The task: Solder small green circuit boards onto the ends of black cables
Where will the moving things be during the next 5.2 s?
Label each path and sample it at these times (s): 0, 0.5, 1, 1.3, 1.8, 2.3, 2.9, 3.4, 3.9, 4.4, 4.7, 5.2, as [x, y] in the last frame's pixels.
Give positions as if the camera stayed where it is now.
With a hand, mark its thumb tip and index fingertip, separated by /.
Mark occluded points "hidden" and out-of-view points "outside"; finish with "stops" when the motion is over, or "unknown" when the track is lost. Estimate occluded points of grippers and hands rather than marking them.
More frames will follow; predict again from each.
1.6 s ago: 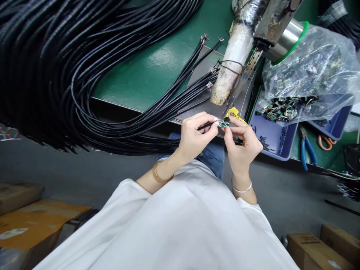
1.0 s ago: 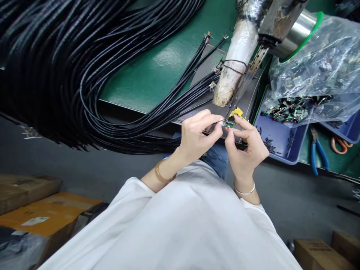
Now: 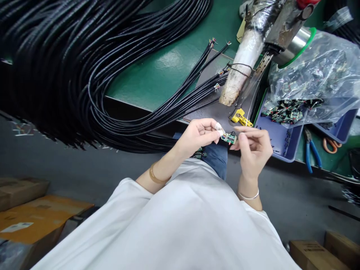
small green circuit board: [230, 138] [227, 137] [229, 129] [230, 128] [230, 128] [232, 124] [232, 125] [232, 124] [233, 129] [223, 170] [207, 141] [224, 134]
black cable: [207, 130] [207, 132] [211, 130] [210, 130] [211, 130] [210, 125] [210, 125] [212, 121] [210, 131] [206, 164] [189, 151] [205, 142]
thin silver solder wire: hidden hidden [265, 127] [264, 129] [251, 105] [254, 100] [252, 102] [254, 99] [254, 100] hidden hidden hidden
left hand: [226, 134]/[219, 134] [226, 135]/[220, 134] [225, 129]/[222, 129] [224, 126]/[221, 126] [225, 126]/[223, 127] [225, 122]/[226, 124] [228, 123]/[224, 126] [231, 122]/[225, 126] [227, 129]/[224, 127] [217, 170]/[214, 175] [201, 151]/[205, 149] [220, 145]/[219, 140]
right hand: [240, 135]/[241, 137] [231, 143]/[225, 137] [281, 145]/[299, 138] [266, 148]/[268, 139] [232, 133]/[234, 135] [234, 129]/[234, 133] [232, 131]/[232, 135] [235, 132]/[234, 136] [240, 132]/[240, 135] unknown

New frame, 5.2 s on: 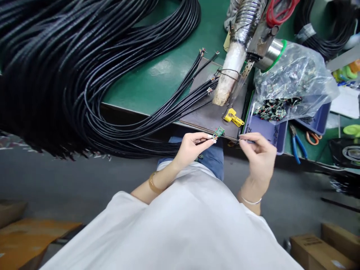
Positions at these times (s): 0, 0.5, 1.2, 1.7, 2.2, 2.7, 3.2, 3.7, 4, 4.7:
small green circuit board: [219, 133] [224, 129] [224, 131] [224, 121] [226, 117] [226, 117] [225, 127] hidden hidden hidden
black cable: [201, 141] [205, 138] [204, 139] [207, 129] [208, 124] [207, 124] [207, 132] hidden hidden hidden
bunch of black cables with stripped ends: [169, 113] [169, 113] [169, 113] [169, 113] [169, 113] [169, 113] [169, 113] [171, 111] [170, 97] [179, 100]
thin silver solder wire: hidden hidden hidden [236, 102] [236, 98] [238, 98] [238, 101] [245, 123] [242, 133] hidden
left hand: [216, 142]/[215, 139] [219, 139]/[218, 136] [218, 137]/[219, 136] [216, 127]/[215, 133] [219, 123]/[218, 129] [220, 123]/[218, 129] [221, 133]/[217, 139] [197, 112]/[183, 90] [179, 100]/[173, 94] [183, 98]/[179, 89]
right hand: [240, 139]/[240, 138] [227, 138]/[223, 140] [253, 137]/[259, 130] [227, 130]/[227, 130] [228, 124]/[228, 123] [227, 126]/[227, 127] [232, 128]/[231, 128] [249, 132]/[255, 122] [244, 141]/[247, 143] [271, 120]/[273, 122]

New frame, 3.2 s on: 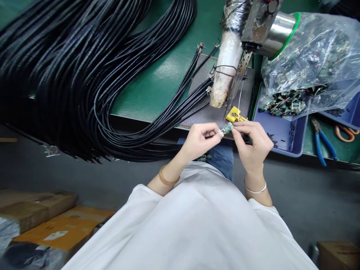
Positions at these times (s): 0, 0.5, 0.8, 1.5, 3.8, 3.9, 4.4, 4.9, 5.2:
small green circuit board: hidden hidden hidden hidden [273, 116] [271, 117] [267, 121] [260, 127] [260, 128]
bunch of black cables with stripped ends: [170, 116] [172, 115] [171, 100] [179, 103] [175, 120] [175, 120] [173, 123] [172, 93] [170, 114]
thin silver solder wire: [240, 99] [250, 124] [245, 137] hidden hidden hidden hidden hidden hidden
left hand: [223, 136]/[220, 142] [197, 115]/[181, 92] [179, 103]/[173, 97] [182, 102]/[178, 92] [176, 142]/[174, 141] [177, 150]/[175, 152] [196, 128]/[197, 119] [183, 93]/[184, 95] [144, 86]/[149, 95]
right hand: [234, 130]/[234, 130] [254, 134]/[262, 122] [248, 146]/[252, 148] [285, 116]/[288, 118] [277, 116]/[280, 116] [273, 118]/[279, 119] [270, 121]/[273, 122] [267, 128]/[267, 130] [263, 132]/[264, 135]

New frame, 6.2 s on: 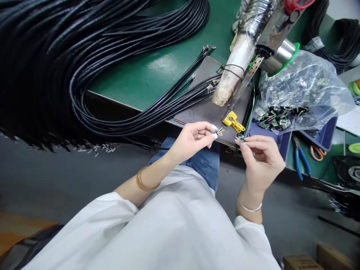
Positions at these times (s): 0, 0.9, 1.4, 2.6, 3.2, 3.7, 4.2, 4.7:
small green circuit board: [240, 140] [234, 132] [220, 136] [229, 127] [219, 134] [223, 125] [226, 120] [226, 119]
black cable: [202, 137] [199, 137] [198, 137] [202, 127] [200, 131] [203, 126] [203, 124] [204, 123]
left hand: [218, 137]/[216, 134] [213, 133]/[210, 135] [216, 136]/[212, 136] [218, 125]/[212, 133] [218, 130]/[215, 136] [219, 125]/[215, 136] [221, 122]/[217, 133] [222, 121]/[218, 131]
right hand: [240, 142]/[244, 144] [231, 143]/[235, 144] [223, 147]/[227, 149] [227, 135]/[231, 138] [224, 139]/[224, 142] [223, 134]/[224, 135] [224, 132]/[225, 133] [225, 131]/[226, 130]

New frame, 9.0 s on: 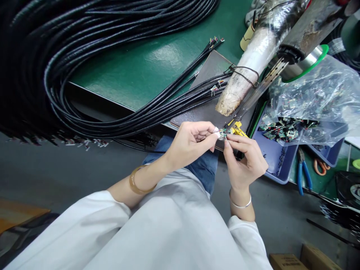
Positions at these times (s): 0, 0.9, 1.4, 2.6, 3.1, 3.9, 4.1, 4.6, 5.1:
small green circuit board: [226, 131] [226, 130] [228, 128] [222, 147] [224, 208] [260, 231] [232, 153] [230, 154] [228, 149]
black cable: [201, 137] [202, 135] [204, 134] [200, 154] [185, 183] [190, 176] [194, 159] [194, 158] [196, 156]
thin silver solder wire: hidden hidden hidden [246, 119] [246, 119] [246, 119] [250, 128] [260, 152] [242, 154]
black square fan: [349, 189] [349, 189] [349, 189] [349, 189] outside outside stops
left hand: [220, 134]/[217, 141] [220, 134]/[216, 143] [221, 132]/[219, 140] [213, 157]/[213, 151] [216, 198]/[218, 198] [244, 207]/[238, 206] [220, 159]/[214, 158] [220, 161]/[215, 155] [220, 154]/[215, 154]
right hand: [226, 143]/[226, 145] [225, 141]/[225, 142] [226, 141]/[227, 140] [319, 184]/[338, 173] outside [344, 184]/[352, 172] [220, 165]/[221, 153] [269, 180]/[263, 172] [218, 166]/[217, 152]

